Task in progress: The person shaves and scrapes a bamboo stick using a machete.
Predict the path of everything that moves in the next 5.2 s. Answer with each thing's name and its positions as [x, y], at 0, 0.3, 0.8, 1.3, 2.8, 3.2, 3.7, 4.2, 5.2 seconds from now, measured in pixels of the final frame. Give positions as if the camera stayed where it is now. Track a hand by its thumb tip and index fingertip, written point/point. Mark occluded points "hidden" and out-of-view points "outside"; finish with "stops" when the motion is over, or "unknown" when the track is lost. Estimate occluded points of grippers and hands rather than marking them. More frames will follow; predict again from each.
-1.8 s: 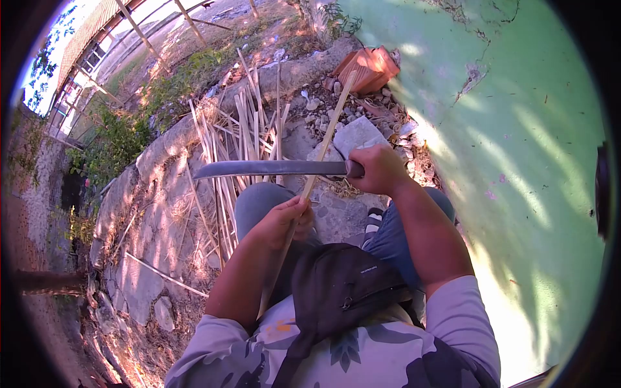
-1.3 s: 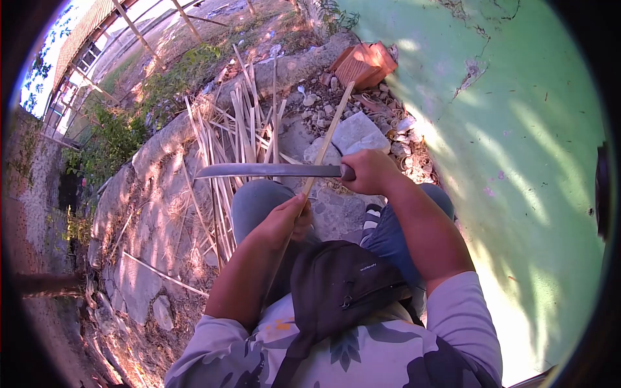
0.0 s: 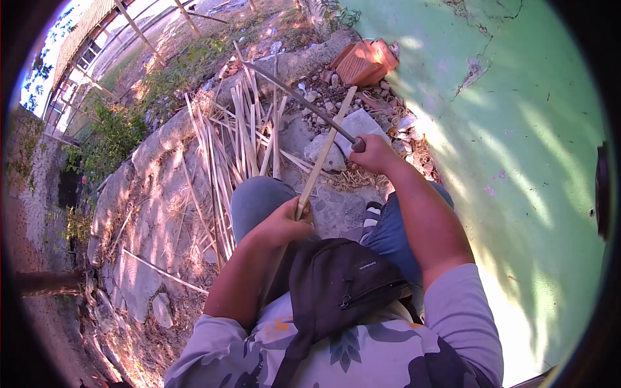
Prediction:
steel machete: [309, 105] [270, 183] [283, 137] [319, 98] [271, 176] [281, 145] [283, 137] [274, 151] [272, 155]
right hand: [350, 159]/[355, 156] [344, 181]/[349, 173] [348, 172]/[353, 165] [355, 155]/[359, 151] [343, 174]/[347, 171] [345, 172]/[348, 167] [346, 169]/[348, 166] [343, 172]/[345, 170] [344, 174]/[347, 168]

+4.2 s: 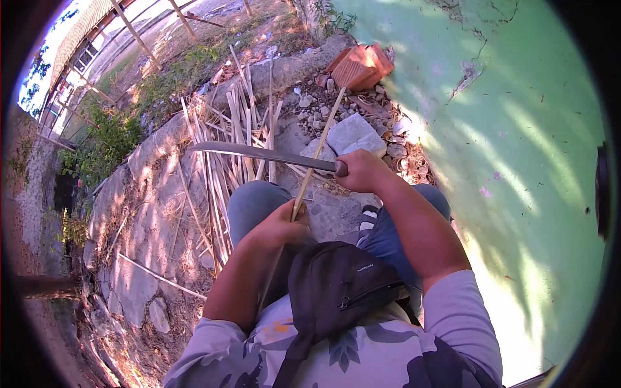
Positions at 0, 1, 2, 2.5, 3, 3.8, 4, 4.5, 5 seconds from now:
steel machete: [271, 155] [269, 160] [277, 142] [284, 137] [299, 119] [298, 115] [277, 147] [299, 114] [299, 117]
right hand: [339, 176]/[341, 174] [340, 178]/[343, 172] [342, 175]/[344, 170] [346, 169]/[349, 165] [350, 163]/[353, 160] [347, 163]/[352, 160] [343, 172]/[347, 167] [350, 163]/[354, 158] [353, 159]/[355, 157]

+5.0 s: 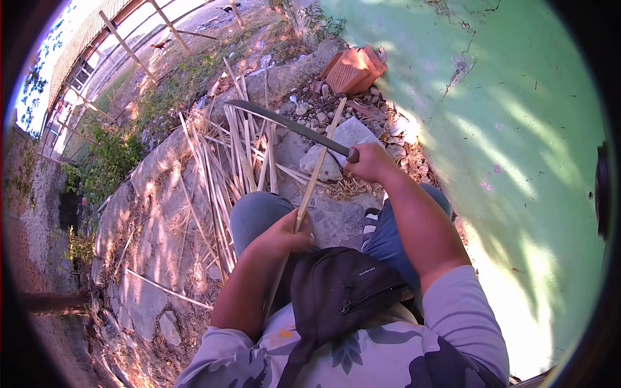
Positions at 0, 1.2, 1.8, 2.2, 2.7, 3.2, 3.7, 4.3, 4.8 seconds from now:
steel machete: [294, 126] [284, 149] stops
left hand: [312, 241]/[306, 225] [308, 212]/[309, 219] [303, 208]/[307, 212] [303, 208]/[314, 211] [303, 208]/[314, 210] [303, 208]/[314, 211] stops
right hand: [349, 165]/[352, 162] [347, 169]/[351, 164] [347, 168]/[351, 165] [347, 169]/[351, 163] [344, 170]/[351, 165] [341, 172]/[351, 165] stops

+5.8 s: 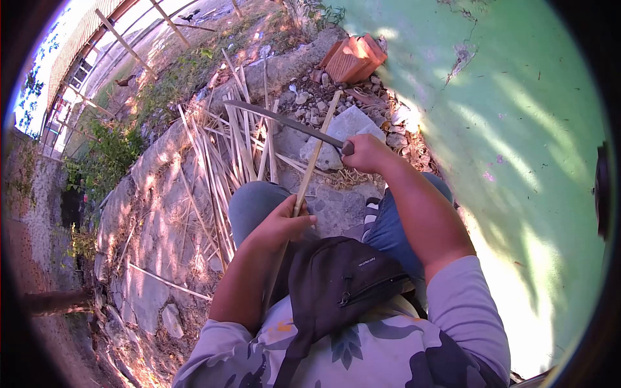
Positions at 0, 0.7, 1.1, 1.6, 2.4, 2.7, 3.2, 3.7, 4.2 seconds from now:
steel machete: [291, 122] [273, 156] [294, 121] [290, 128] [293, 128] [277, 160] [283, 148] stops
right hand: [346, 161]/[346, 155] [342, 174]/[342, 168] [346, 163]/[348, 158] [348, 165]/[349, 159] [347, 164]/[349, 158] [344, 175]/[344, 168] [345, 171]/[347, 165] stops

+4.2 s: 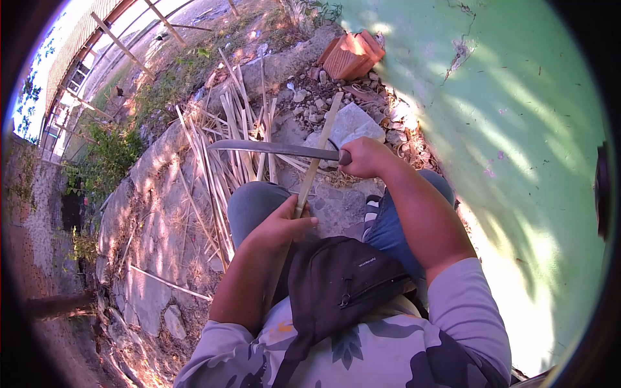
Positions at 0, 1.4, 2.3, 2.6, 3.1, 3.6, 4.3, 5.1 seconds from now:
steel machete: [280, 148] [283, 151] [280, 135] [278, 140] [289, 126] [273, 153] [280, 152] [296, 125]

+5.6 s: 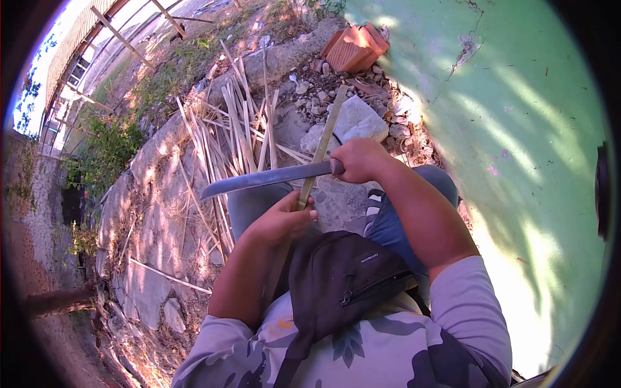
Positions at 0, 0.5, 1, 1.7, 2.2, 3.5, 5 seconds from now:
steel machete: [273, 177] [315, 103] [284, 142] [285, 143] [286, 143] [284, 143] [276, 150]
right hand: [340, 175]/[343, 167] [354, 145]/[357, 139] [346, 163]/[349, 157] [346, 164]/[349, 156] [346, 164]/[351, 156] [345, 164]/[351, 156] [344, 170]/[343, 163]

